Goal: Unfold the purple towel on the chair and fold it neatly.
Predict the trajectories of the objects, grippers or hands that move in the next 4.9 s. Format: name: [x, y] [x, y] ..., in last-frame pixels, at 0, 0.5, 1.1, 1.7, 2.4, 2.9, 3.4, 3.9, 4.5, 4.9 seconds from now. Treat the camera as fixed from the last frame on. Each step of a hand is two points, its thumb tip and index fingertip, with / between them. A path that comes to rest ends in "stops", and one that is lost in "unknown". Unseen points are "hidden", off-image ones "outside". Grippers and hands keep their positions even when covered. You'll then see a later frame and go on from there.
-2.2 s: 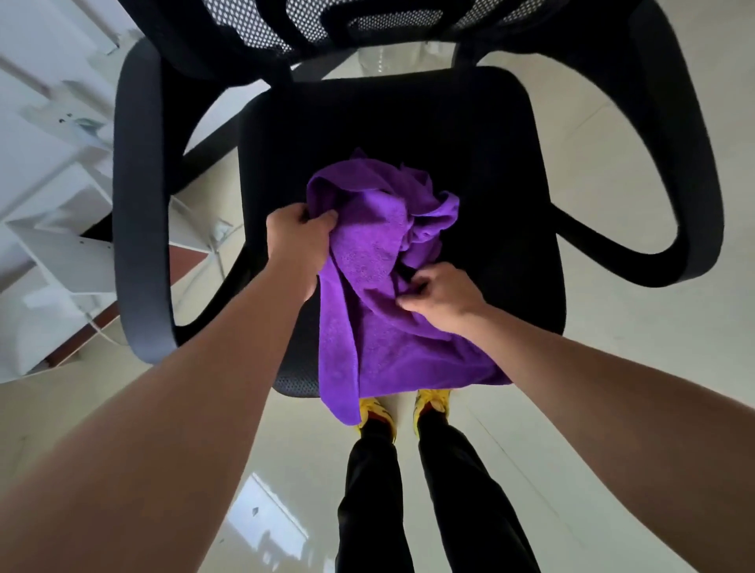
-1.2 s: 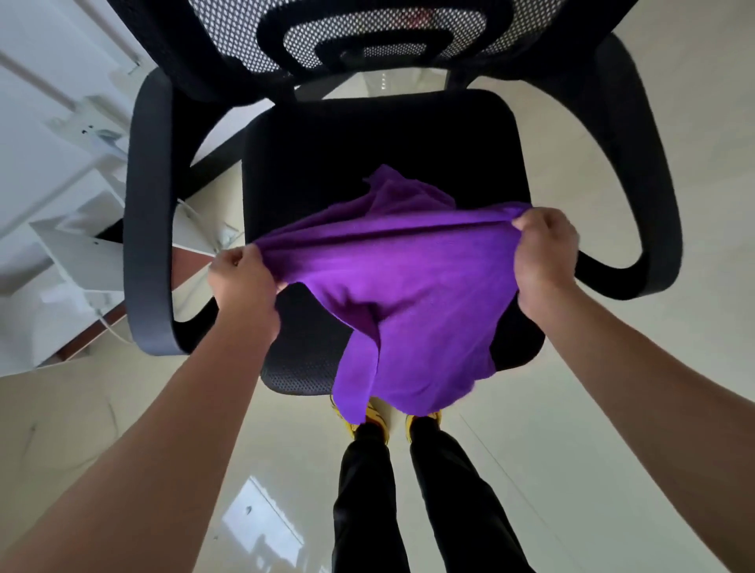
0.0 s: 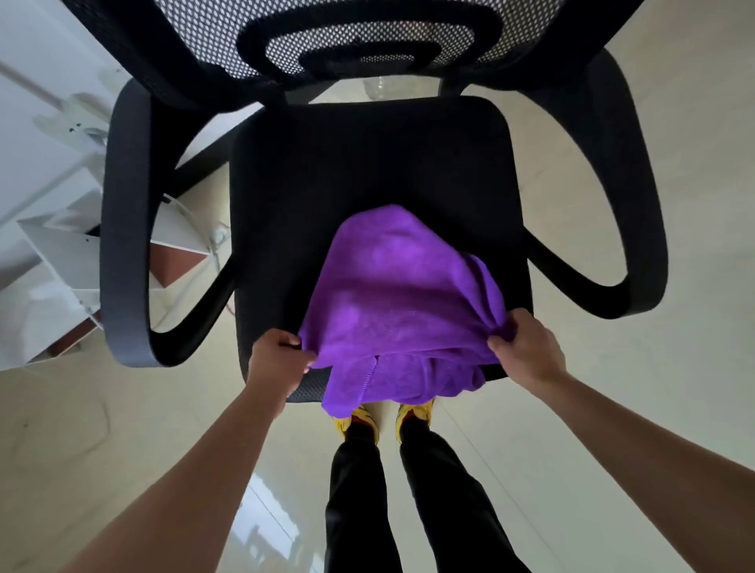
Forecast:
purple towel: [399, 310] [407, 296] [411, 330] [395, 271] [395, 246] [391, 252] [389, 267] [389, 270] [391, 282] [395, 336]
left hand: [319, 359]/[303, 349] [315, 255]/[306, 261] [352, 317]/[337, 288] [278, 214]/[262, 205] [276, 134]/[276, 153] [312, 311]/[306, 314] [292, 344]/[285, 351] [262, 311]/[261, 304] [353, 408]/[347, 429] [343, 467]/[319, 461]
right hand: [491, 338]/[500, 329] [508, 222]/[510, 227] [461, 265]/[485, 254] [486, 162]/[488, 176] [488, 127]/[500, 143] [509, 253]/[508, 283] [501, 282]/[517, 280] [514, 283]/[510, 270] [467, 384]/[481, 409] [514, 422]/[518, 459]

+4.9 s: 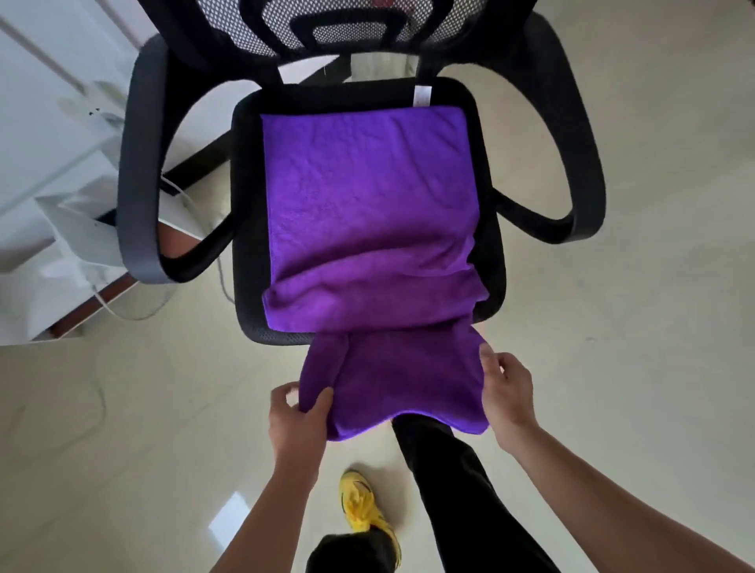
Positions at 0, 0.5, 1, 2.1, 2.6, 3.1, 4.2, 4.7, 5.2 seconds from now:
purple towel: [375, 269] [380, 370] [380, 419] [376, 251] [373, 236] [369, 230] [370, 236] [373, 241] [372, 242]
left hand: [328, 392]/[305, 387] [309, 556]/[293, 558] outside [247, 192]/[252, 185] [276, 141]/[274, 139] [286, 135]/[274, 149] [288, 314]/[276, 315] [271, 292]/[263, 313] [300, 353]/[295, 348]
right hand: [484, 344]/[488, 374] [478, 516]/[483, 522] [517, 563]/outside [488, 161]/[490, 186] [464, 150]/[464, 168] [458, 145]/[469, 174] [466, 295]/[474, 303] [486, 278]/[486, 295] [469, 337]/[475, 331]

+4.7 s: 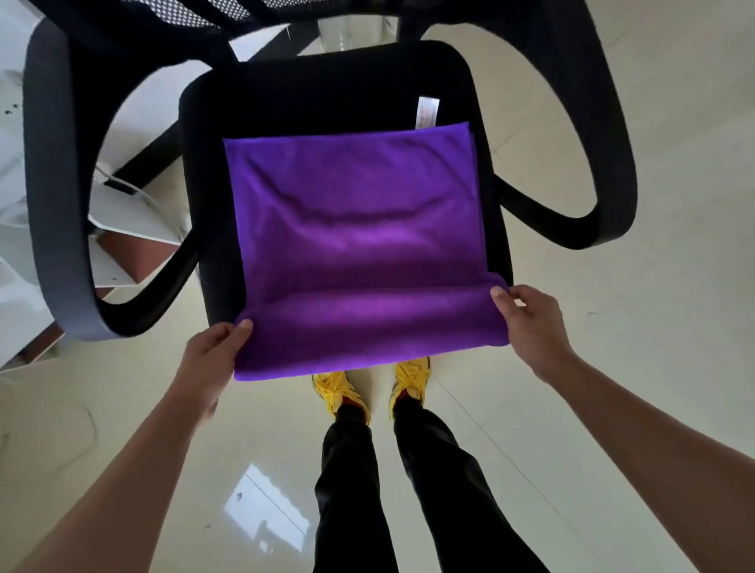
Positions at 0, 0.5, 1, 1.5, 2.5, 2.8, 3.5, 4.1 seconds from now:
purple towel: [363, 254] [362, 252] [359, 255] [370, 287] [368, 220] [364, 218] [369, 225] [369, 222]
left hand: [251, 322]/[244, 348] [291, 384]/[286, 378] [285, 383]/[279, 382] [273, 409]/[265, 413] [239, 162]/[244, 162] [292, 171]/[298, 155] [236, 275]/[246, 266] [348, 251]/[347, 220]
right hand: [494, 287]/[494, 305] [477, 350]/[483, 343] [479, 345]/[487, 335] [487, 379]/[492, 379] [482, 161]/[475, 161] [398, 167]/[392, 158] [482, 260]/[467, 248] [469, 212]/[491, 214]

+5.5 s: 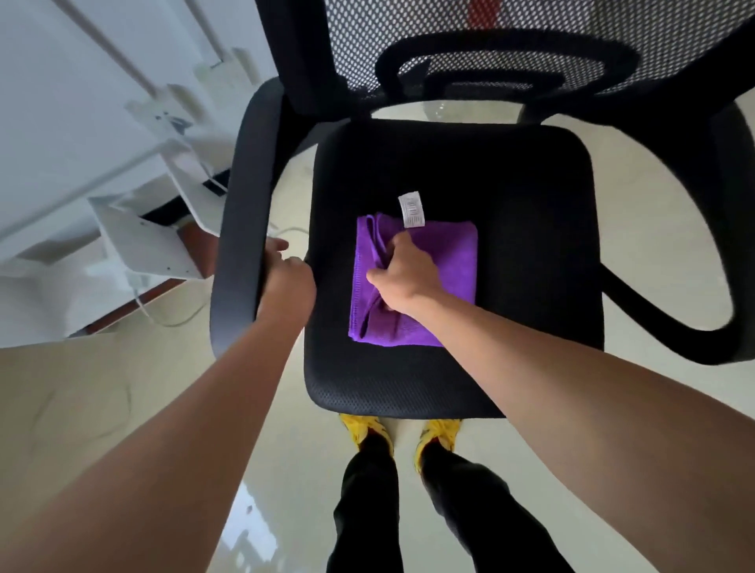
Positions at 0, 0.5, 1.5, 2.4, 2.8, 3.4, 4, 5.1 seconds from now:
purple towel: [415, 281] [414, 282] [414, 285] [501, 294] [515, 293] [494, 301] [464, 311] [472, 332]
left hand: [288, 257]/[282, 238] [399, 307]/[399, 248] [370, 318]/[358, 287] [462, 261]/[472, 265] [498, 278]/[493, 277] [485, 268]/[459, 261] [415, 288]/[437, 261] [443, 319]/[490, 278]
right hand: [370, 270]/[387, 257] [457, 232]/[449, 223] [436, 314]/[452, 315] [517, 326]/[532, 332] [551, 284]/[590, 263] [522, 304]/[532, 272] [471, 366]/[471, 347] [472, 366]/[511, 321]

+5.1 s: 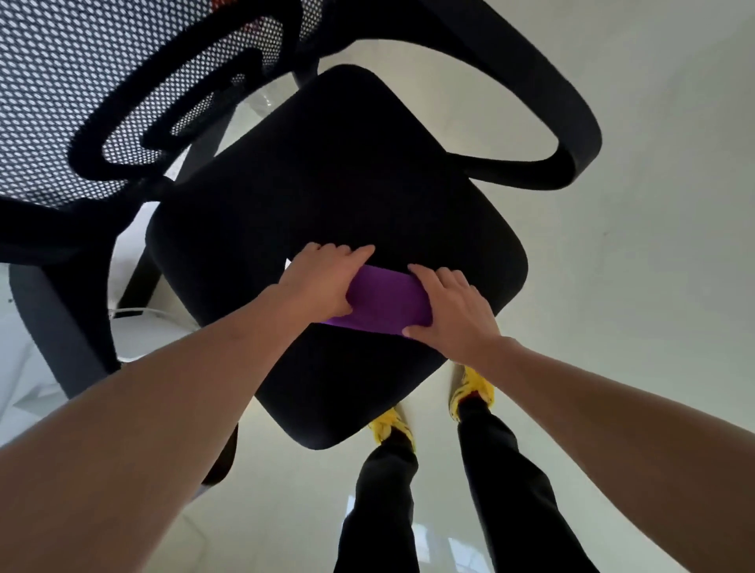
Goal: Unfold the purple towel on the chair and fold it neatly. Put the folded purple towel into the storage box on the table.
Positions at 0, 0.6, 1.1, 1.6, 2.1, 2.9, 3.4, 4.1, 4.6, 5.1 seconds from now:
purple towel: [383, 300] outside outside hidden hidden hidden outside outside outside outside
left hand: [352, 307]/[370, 243] [690, 323]/[709, 275] outside unknown
right hand: [401, 329]/[410, 268] outside outside unknown

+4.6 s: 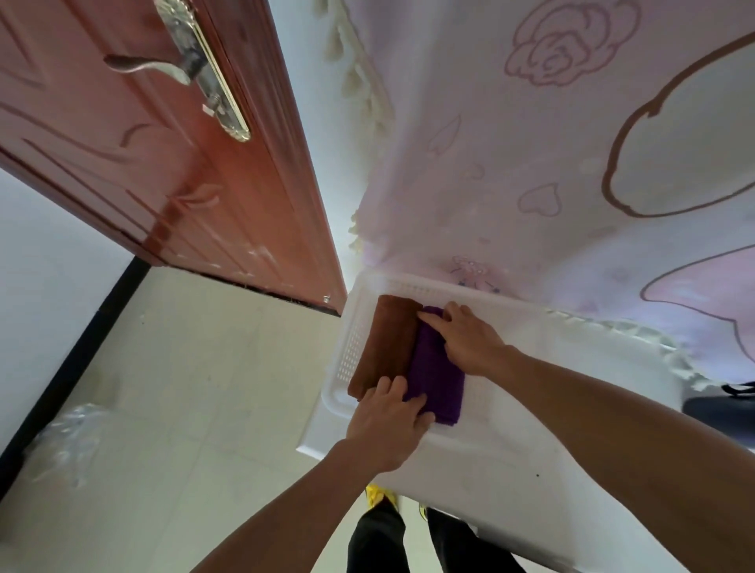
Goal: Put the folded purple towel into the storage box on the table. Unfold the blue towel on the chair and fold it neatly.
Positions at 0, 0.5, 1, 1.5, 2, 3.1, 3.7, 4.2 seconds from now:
purple towel: [436, 369] [449, 383] [449, 383] hidden hidden hidden hidden hidden
left hand: [430, 408]/[422, 396] [371, 430]/[367, 406] outside unknown
right hand: [449, 341]/[421, 307] [454, 327]/[437, 320] outside unknown

